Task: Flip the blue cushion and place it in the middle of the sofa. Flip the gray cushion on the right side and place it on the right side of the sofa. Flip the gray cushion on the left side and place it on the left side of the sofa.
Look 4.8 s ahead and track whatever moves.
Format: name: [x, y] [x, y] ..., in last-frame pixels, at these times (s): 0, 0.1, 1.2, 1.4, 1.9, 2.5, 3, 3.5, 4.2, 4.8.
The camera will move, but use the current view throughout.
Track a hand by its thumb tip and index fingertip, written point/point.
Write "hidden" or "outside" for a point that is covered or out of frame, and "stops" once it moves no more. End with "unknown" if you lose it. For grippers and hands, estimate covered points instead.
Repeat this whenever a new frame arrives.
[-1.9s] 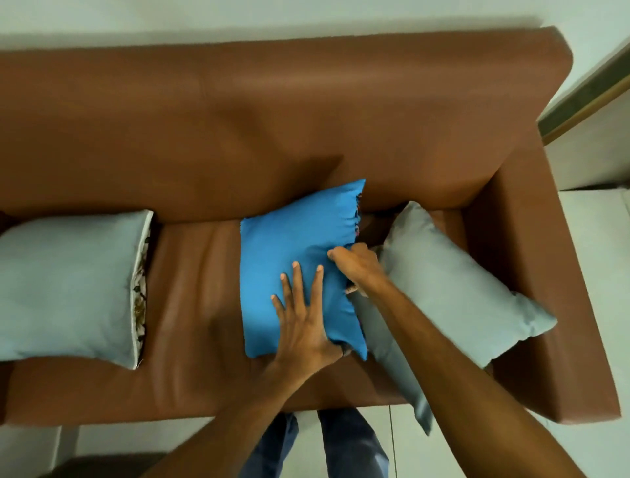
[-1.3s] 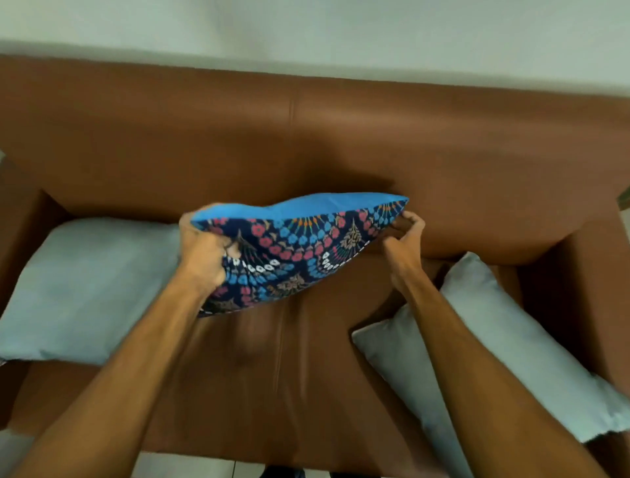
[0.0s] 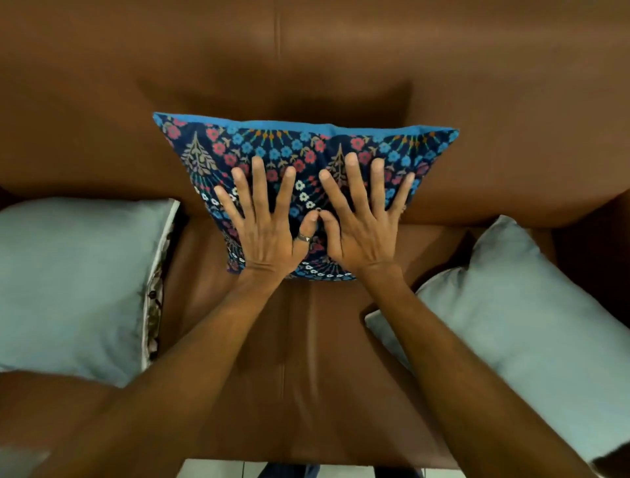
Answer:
gray cushion with floral face: [522, 335] [522, 335] [498, 351] [531, 331] [562, 202] [574, 211] [556, 222] [334, 287] stops
gray cushion with floral face: [77, 288] [77, 288] [77, 288] [77, 288] [77, 288] [77, 288] [77, 288] [77, 288] [153, 263] [160, 190]
left hand: [312, 208]/[282, 165] [316, 216]/[289, 172] [444, 315]/[427, 319] [438, 268]/[450, 268] [556, 223]/[468, 171] [552, 217]/[449, 187] [522, 279]/[532, 236] [388, 317]/[381, 274] outside outside
right hand: [324, 206]/[328, 167] [335, 217]/[341, 181] [577, 284]/[583, 276] [629, 275]/[606, 284] [614, 241]/outside outside [541, 255]/[574, 220] [430, 309]/[449, 269] [138, 308]/[95, 268] [121, 220]/[130, 195]

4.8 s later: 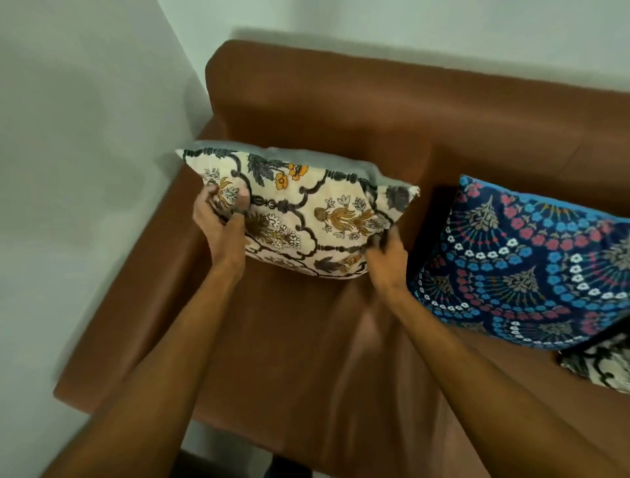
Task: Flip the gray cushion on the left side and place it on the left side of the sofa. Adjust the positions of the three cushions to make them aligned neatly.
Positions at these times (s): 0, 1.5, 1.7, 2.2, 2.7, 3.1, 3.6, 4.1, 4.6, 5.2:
blue cushion with fan pattern: [522, 264] [522, 264] [522, 264] [522, 264] [522, 264] [522, 264] [522, 264] [522, 264] [539, 269] [559, 239]
gray cushion with floral face: [300, 212] [318, 229] [317, 228] [313, 232] [307, 194] [310, 198] [306, 202] [290, 197] stops
left hand: [247, 197]/[220, 186] [288, 294]/[277, 254] [294, 261]/[275, 233] [331, 221]/[319, 166] [288, 164]/[265, 129] [290, 157]/[269, 123] [294, 165]/[248, 119] [492, 252]/[463, 193] [532, 263]/[517, 196] [504, 273]/[467, 198]
right hand: [365, 247]/[370, 227] [338, 305]/[337, 272] [351, 317]/[383, 295] [341, 300]/[350, 298] [356, 243]/[392, 236] [351, 248]/[375, 238] [352, 254]/[388, 245] [484, 323]/[509, 326] [591, 331]/[555, 329] outside

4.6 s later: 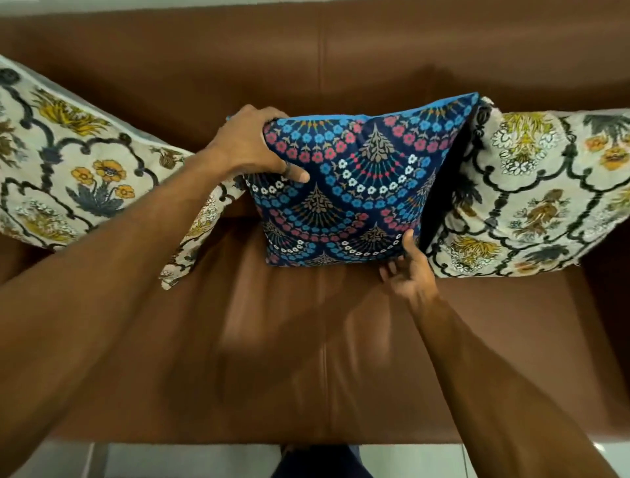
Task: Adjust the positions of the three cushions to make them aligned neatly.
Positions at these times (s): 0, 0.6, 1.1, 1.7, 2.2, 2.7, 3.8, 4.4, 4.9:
blue cushion with fan pattern: [349, 187] [339, 152] [339, 154] [313, 139] [313, 139] [313, 139] [335, 141] [362, 148] [362, 148]
gray cushion with floral face: [532, 192] [532, 192] [532, 192] [532, 192] [547, 186] [627, 143] [597, 149] [607, 160] outside
left hand: [306, 178]/[291, 121] [264, 191]/[238, 132] [268, 197]/[239, 145] [479, 159]/[453, 79] [607, 182]/[568, 122] [615, 156]/[598, 72] [456, 186]/[442, 146] [463, 225]/[474, 159] [510, 164]/[524, 122]
right hand: [403, 229]/[392, 239] [419, 191]/[441, 198] [410, 174]/[461, 181] [543, 231]/[525, 239] [609, 227]/[559, 238] outside outside outside unknown

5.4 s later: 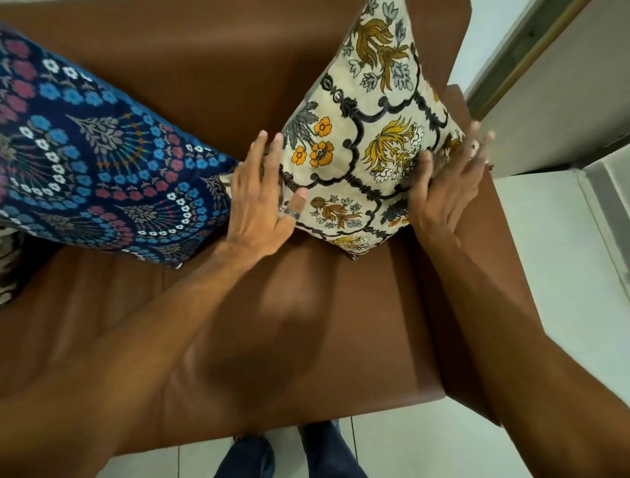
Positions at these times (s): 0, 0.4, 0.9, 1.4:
left hand: [300, 183]/[275, 138] [320, 208]/[306, 160] [274, 218]/[241, 168] [189, 228]/[167, 181]
right hand: [430, 143]/[475, 127] [357, 153]/[374, 104] [357, 149]/[377, 99] [273, 199]/[269, 155]

